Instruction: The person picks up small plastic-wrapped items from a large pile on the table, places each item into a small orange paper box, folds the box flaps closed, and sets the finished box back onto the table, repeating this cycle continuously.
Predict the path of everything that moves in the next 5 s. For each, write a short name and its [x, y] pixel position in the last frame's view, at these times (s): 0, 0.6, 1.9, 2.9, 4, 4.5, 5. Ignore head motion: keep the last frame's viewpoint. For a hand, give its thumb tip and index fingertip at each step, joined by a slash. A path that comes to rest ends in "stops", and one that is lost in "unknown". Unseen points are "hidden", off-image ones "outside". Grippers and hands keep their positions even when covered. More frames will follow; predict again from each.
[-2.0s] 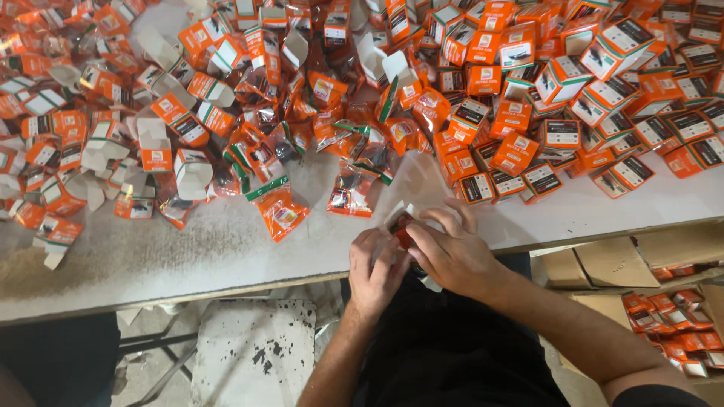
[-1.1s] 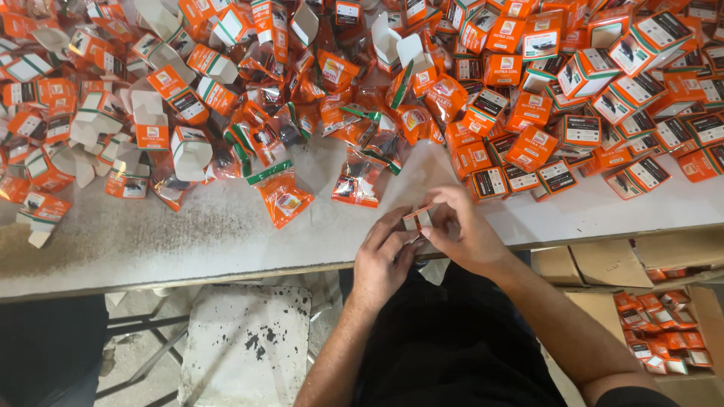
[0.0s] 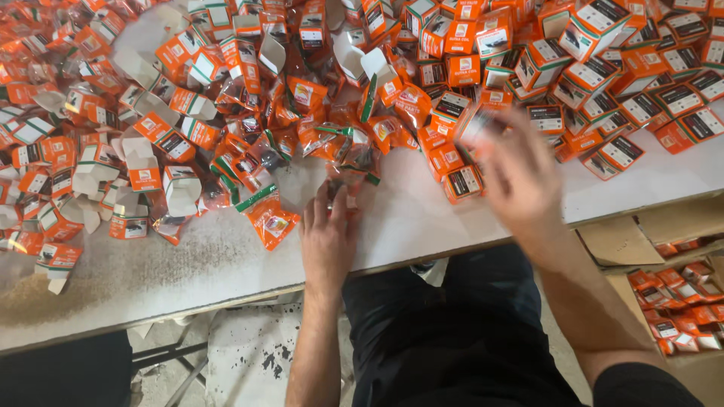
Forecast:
small orange paper box: [477, 129] [447, 106] stops
small orange paper box: [351, 59] [351, 59] [399, 219] [403, 215] [402, 223] [402, 216] [404, 229]
orange plastic-wrapped item: [343, 194] [401, 215] [428, 224] [427, 221] [402, 229] hidden hidden
left hand: [354, 220]/[348, 198] [333, 140]/[325, 117] [387, 251]/[402, 231] [408, 235]/[388, 200] [412, 249]/[397, 217] [403, 244]/[397, 223] [407, 248]/[396, 237]
right hand: [483, 154]/[482, 137] [391, 221]/[392, 201] [410, 223]/[411, 202] [433, 243]/[432, 217] [412, 241]/[407, 218] [405, 238]/[406, 205] [411, 230]/[410, 210]

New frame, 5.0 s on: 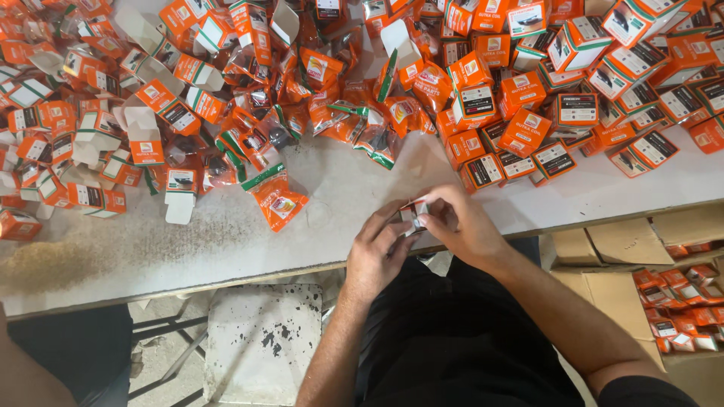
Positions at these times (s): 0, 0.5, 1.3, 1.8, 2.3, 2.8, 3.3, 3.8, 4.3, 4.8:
small orange paper box: [414, 216] [415, 219] [560, 57] [512, 54] stops
small orange paper box: [403, 54] [403, 54] [403, 54] outside [355, 201] [379, 205] [405, 221] [406, 201] stops
orange plastic-wrapped item: [406, 114] [406, 114] [406, 114] [407, 111] [404, 227] [424, 226] [431, 221] [439, 215] [406, 218] [413, 208]
left hand: [416, 236]/[406, 224] [420, 235]/[398, 213] [386, 49]/[382, 33] [354, 18]/outside [372, 216]/[345, 199] [392, 226]/[366, 203] [388, 237]/[392, 224] [406, 225]/[393, 191] [411, 231]/[405, 192] [419, 234]/[408, 197]
right hand: [421, 217]/[420, 197] [422, 228]/[417, 213] [537, 129]/[541, 112] [384, 112]/[380, 99] [407, 222]/[401, 187] [422, 213]/[410, 201] [420, 205]/[423, 198] [434, 225]/[437, 195] [410, 225]/[403, 205] [415, 207]/[410, 193]

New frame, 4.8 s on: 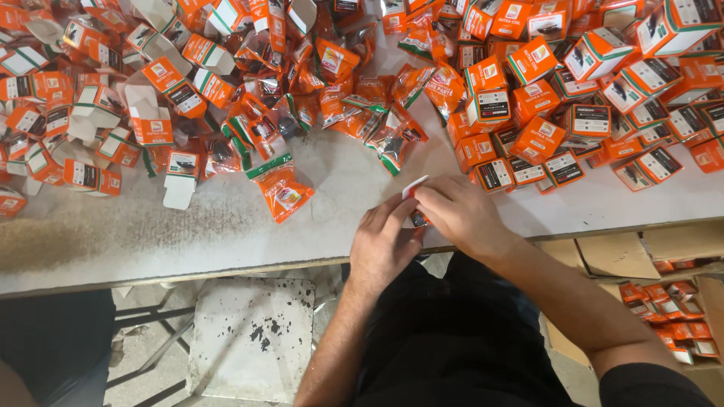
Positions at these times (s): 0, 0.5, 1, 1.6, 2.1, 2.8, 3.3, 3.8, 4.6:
small orange paper box: [414, 203] [412, 201] [414, 201] [418, 205] [417, 217] [414, 209] [418, 212] [573, 85] [566, 81]
small orange paper box: [268, 19] [268, 19] [268, 19] [268, 19] [268, 19] [268, 19] [268, 19] [268, 19] outside
orange plastic-wrapped item: [282, 189] [282, 189] [282, 189] [282, 189] [282, 189] [282, 189] [282, 189] [293, 183] [394, 214]
left hand: [421, 235]/[413, 197] [419, 228]/[395, 200] [409, 231]/[414, 208] [417, 233]/[410, 218] [410, 231]/[402, 199] [416, 230]/[410, 217] [407, 239]/[409, 234] [298, 196]/[288, 172] [301, 28]/[305, 10]
right hand: [419, 207]/[415, 193] [423, 214]/[420, 205] [422, 218]/[426, 202] [419, 215]/[423, 185] [418, 235]/[411, 204] [420, 231]/[414, 214] [433, 239]/[418, 220] [560, 123]/[567, 98] [371, 234]/[384, 189]

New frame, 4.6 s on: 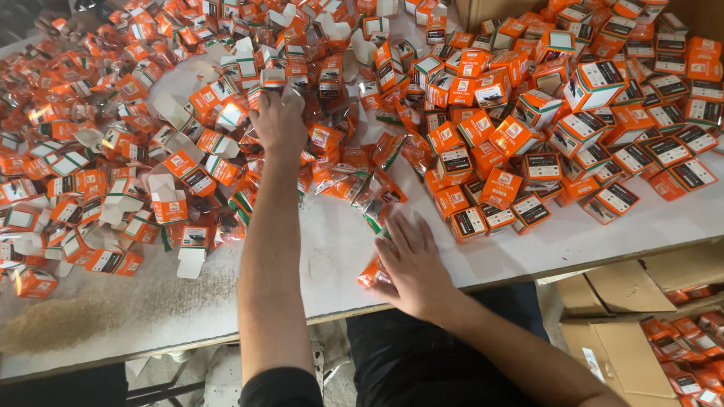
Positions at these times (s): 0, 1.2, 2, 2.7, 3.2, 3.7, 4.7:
small orange paper box: [271, 95] [401, 273] [404, 254] [409, 258] [412, 251] [410, 255] [414, 271]
orange plastic-wrapped item: [379, 267] hidden [418, 258] [413, 266] [415, 257] [411, 260] hidden
left hand: [294, 114]/[297, 99] [416, 306]/[396, 274] [421, 283]/[407, 245] [421, 283]/[402, 257] [416, 277]/[410, 257] [413, 279]/[403, 263] [419, 289]/[405, 274]
right hand: [369, 288]/[377, 243] [408, 257]/[405, 239] [427, 287]/[414, 264] [416, 261]/[410, 250] [425, 271]/[426, 233] [430, 268]/[431, 235] [422, 282]/[419, 268]

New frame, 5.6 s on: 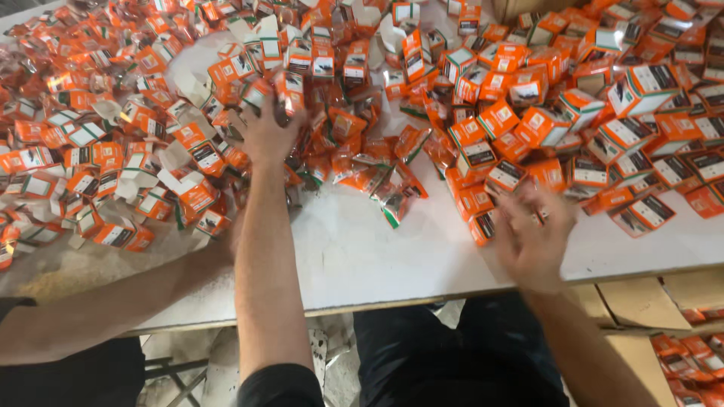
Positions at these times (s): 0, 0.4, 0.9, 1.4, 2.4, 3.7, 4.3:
small orange paper box: hidden [327, 132] [331, 101] [336, 126] [435, 259] [415, 247] [422, 246]
orange plastic-wrapped item: hidden [401, 191] [439, 249] hidden hidden [420, 253] [424, 258]
left hand: [309, 107]/[267, 80] [336, 151]/[312, 137] [339, 122]/[309, 97] [350, 141]/[319, 103] [420, 287]/[427, 268] [423, 274]/[413, 241] [427, 279]/[419, 244]
right hand: [497, 208]/[504, 194] [385, 218]/[388, 173] [428, 261]/[429, 235] [423, 231]/[416, 218] [447, 245]/[449, 238] [422, 268]/[420, 231] [434, 258]/[426, 244]

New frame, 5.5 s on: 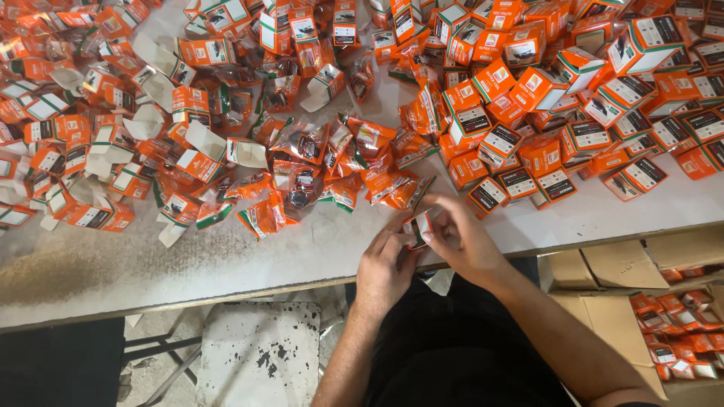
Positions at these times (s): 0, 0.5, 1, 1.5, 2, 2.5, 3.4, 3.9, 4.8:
small orange paper box: [419, 231] [416, 236] [505, 207] [538, 137] stops
small orange paper box: [247, 154] [247, 154] [247, 154] [232, 139] [344, 239] [375, 234] [409, 237] [400, 237] [406, 217]
orange plastic-wrapped item: [404, 190] [404, 190] [404, 190] [404, 190] [409, 224] [427, 271] [439, 250] [430, 239] [413, 219]
left hand: [421, 251]/[408, 242] [420, 256]/[403, 233] [314, 212]/[318, 187] [246, 149]/[220, 125] [371, 253]/[324, 223] [389, 257]/[354, 217] [385, 260]/[393, 245] [412, 262]/[390, 247] [416, 256]/[407, 208]
right hand: [424, 234]/[424, 200] [423, 248]/[418, 235] [505, 226]/[517, 209] [521, 170]/[526, 149] [392, 277]/[388, 228] [425, 263]/[415, 247] [424, 235]/[420, 219] [415, 230]/[411, 222] [431, 256]/[402, 237]

